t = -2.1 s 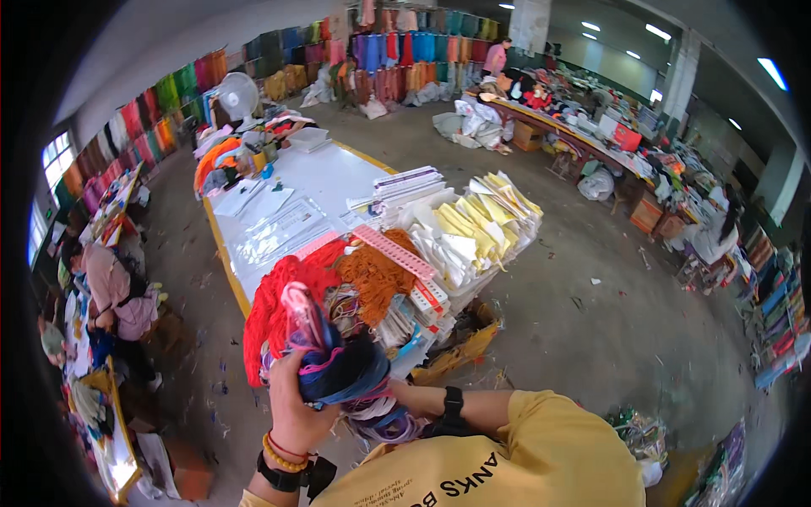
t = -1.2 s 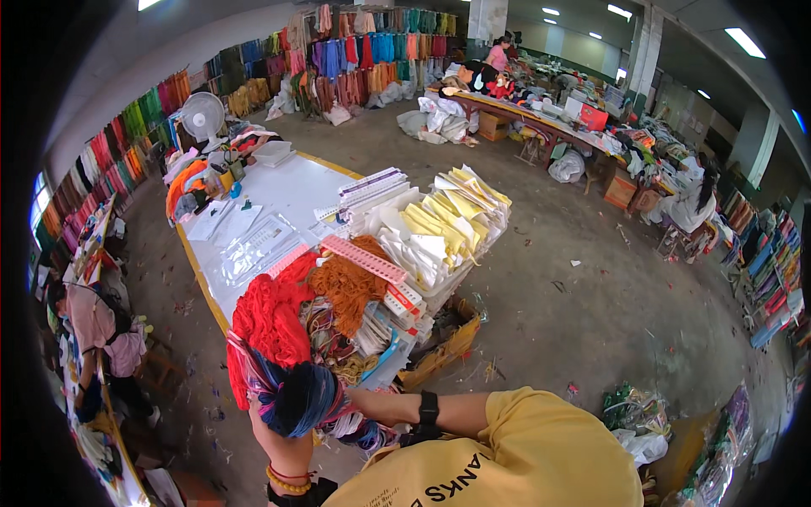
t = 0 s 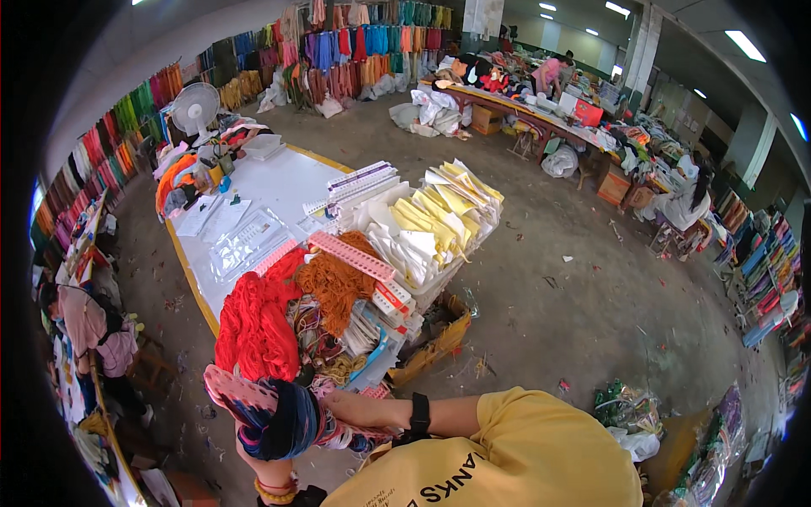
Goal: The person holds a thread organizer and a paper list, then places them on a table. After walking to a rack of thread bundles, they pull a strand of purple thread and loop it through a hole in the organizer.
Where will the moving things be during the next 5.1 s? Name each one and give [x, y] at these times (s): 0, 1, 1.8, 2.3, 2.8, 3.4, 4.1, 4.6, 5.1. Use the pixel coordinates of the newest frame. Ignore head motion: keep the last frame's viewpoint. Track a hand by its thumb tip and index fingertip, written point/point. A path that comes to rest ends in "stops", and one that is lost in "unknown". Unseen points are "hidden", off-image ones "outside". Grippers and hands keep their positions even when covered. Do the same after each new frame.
pink organizer wrapped with multicolored threads: [285, 416] [289, 415] [290, 426] [279, 431] [285, 436] [270, 429] [243, 428] [237, 422] [229, 497]
left hand: [255, 427]/[246, 403] [267, 430]/[249, 412] [285, 446]/[261, 431] [281, 458]/[272, 442] [282, 453]/[281, 428] [276, 457]/[244, 418] [259, 451]/[222, 417] [261, 467]/[224, 439] [244, 502]/[230, 493]
right hand: [316, 412]/[308, 416] [314, 406]/[313, 415] [316, 421]/[304, 425] [302, 431]/[289, 434] [306, 426]/[295, 441] [296, 421]/[281, 439] [277, 431]/[266, 443] [268, 415]/[277, 421] [277, 482]/[276, 470]

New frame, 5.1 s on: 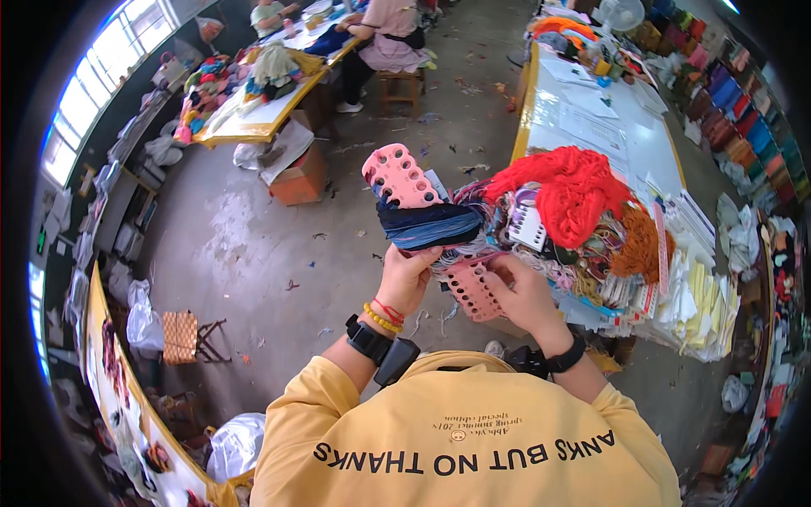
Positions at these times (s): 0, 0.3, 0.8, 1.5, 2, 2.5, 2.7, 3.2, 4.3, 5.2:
pink organizer wrapped with multicolored threads: [435, 228] [404, 237] [302, 309] [302, 476] outside outside outside outside hidden hidden
left hand: [438, 246]/[434, 226] [408, 249]/[405, 231] [327, 319]/[331, 300] [309, 461]/[309, 454] [248, 499]/[252, 496] outside outside [249, 483]/[242, 484] [362, 427]/[366, 418] [417, 414]/[418, 405]
right hand: [488, 277]/[494, 269] [476, 275]/[486, 252] [366, 333]/[368, 329] [357, 371]/[354, 367] [355, 382]/[358, 375] [362, 390]/[368, 385] [368, 392]/[373, 387] [378, 409]/[385, 405] [425, 459]/[434, 463] [507, 471]/[503, 456]

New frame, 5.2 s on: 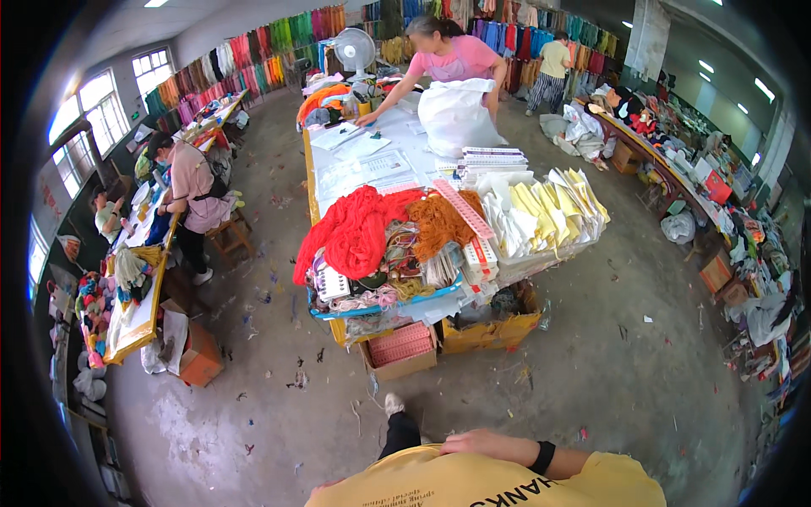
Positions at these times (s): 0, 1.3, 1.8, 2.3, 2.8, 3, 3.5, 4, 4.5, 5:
left hand: [355, 470]/[358, 465] [378, 413]/[382, 406] [365, 408]/[368, 403] [368, 427]/[373, 418] [356, 433]/[361, 426] [368, 440]/[374, 430] [362, 442]/[367, 433] [360, 451]/[359, 445] [363, 460]/[360, 454] [349, 418]/[343, 415]
right hand: [452, 466]/[441, 458] [478, 386]/[478, 387] [487, 369]/[487, 372] [504, 382]/[501, 382] [515, 388]/[508, 391] [512, 393]/[506, 395] [516, 402]/[508, 404] [512, 411]/[502, 406] [493, 414]/[490, 411] [461, 296]/[464, 287]

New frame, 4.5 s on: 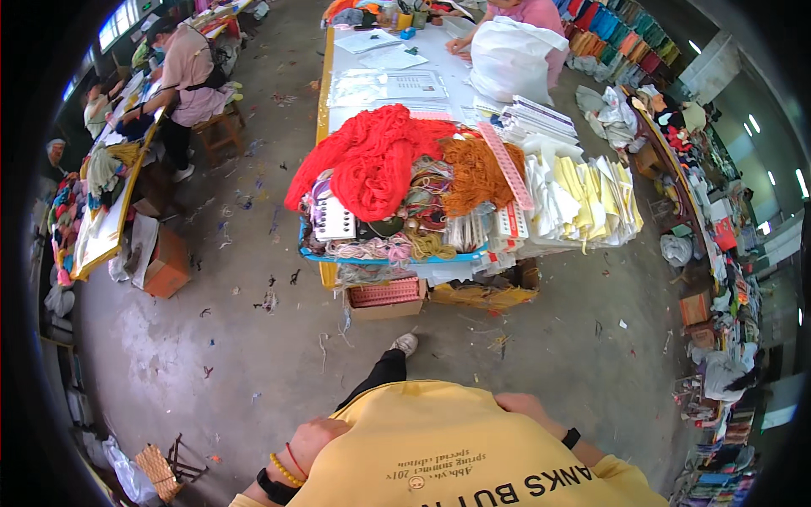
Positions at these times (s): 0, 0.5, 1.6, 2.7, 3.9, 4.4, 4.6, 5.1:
long pink perforated organizer strip: [507, 165] [507, 165] [512, 141] [491, 152] stops
left hand: [352, 451]/[347, 442] [338, 399]/[331, 394] [345, 307]/[336, 305] [312, 350]/[309, 351] [187, 208]/[190, 207] [237, 131]/[239, 134] [274, 119]/[275, 124] [355, 114]/[364, 118]
right hand: [493, 413]/[489, 407] [489, 271]/[494, 262] [538, 182]/[532, 184] [426, 215]/[424, 202] [281, 132]/[285, 133] [364, 132]/[369, 138] [374, 150]/[377, 158] [386, 154]/[394, 162]

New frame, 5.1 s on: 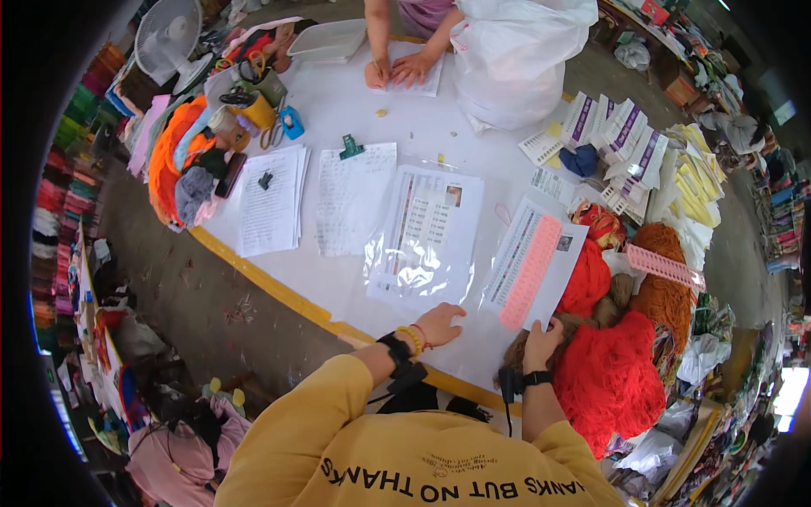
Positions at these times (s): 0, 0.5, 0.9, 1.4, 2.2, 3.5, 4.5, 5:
printed paper color list: [535, 265] [535, 265] [543, 263] [548, 277] [620, 373] [662, 404] [658, 413] [646, 417]
pink perforated thread organizer cards: [531, 271] [531, 271] [532, 271] [539, 280] [580, 376] [599, 394] [595, 393] [596, 405]
left hand: [459, 330]/[461, 315] [482, 326]/[495, 302] [484, 328]/[496, 306] [483, 328]/[488, 304] [568, 358]/[572, 352] [594, 373]/[607, 362] [616, 354]/[623, 359] [608, 366]/[616, 373]
right hand: [536, 323]/[547, 320] [523, 317]/[536, 314] [519, 320]/[527, 317] [527, 326]/[533, 322] [586, 422]/[593, 406] [637, 429]/[639, 421] [616, 445]/[633, 424] [616, 446]/[631, 427]

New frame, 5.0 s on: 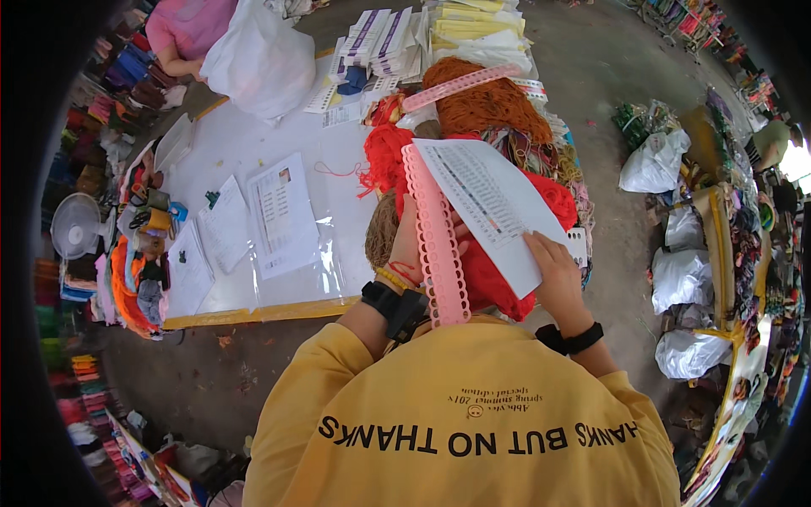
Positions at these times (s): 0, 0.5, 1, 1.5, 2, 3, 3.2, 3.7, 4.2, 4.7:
printed paper color list: [492, 205] [570, 182] [550, 216] [555, 217] [555, 214] [598, 179] [603, 178] [580, 185] [658, 194] [647, 123]
pink perforated thread organizer cards: [436, 234] [462, 226] [495, 236] [497, 222] [504, 222] [553, 184] [560, 182] hidden hidden hidden
pink perforated organizer card with white label: hidden hidden hidden [483, 232] [490, 239] [487, 218] [496, 206] [592, 157] [654, 126] hidden
left hand: [407, 192]/[452, 196] [449, 197]/[479, 198] [482, 215]/[494, 218] [464, 207]/[478, 201] [461, 219]/[476, 207] [484, 182]/[493, 194] [497, 170]/[502, 187] [559, 160]/[578, 159] [652, 152]/[664, 148] [628, 109]/[637, 114]
right hand: [542, 269]/[531, 237] [611, 240]/[609, 229] [586, 257]/[579, 255] [593, 258]/[586, 250] [588, 254]/[581, 245] [612, 244]/[608, 235] [620, 244]/[615, 239] [651, 253]/[653, 234] [701, 239]/[703, 224] [688, 174]/[687, 157]

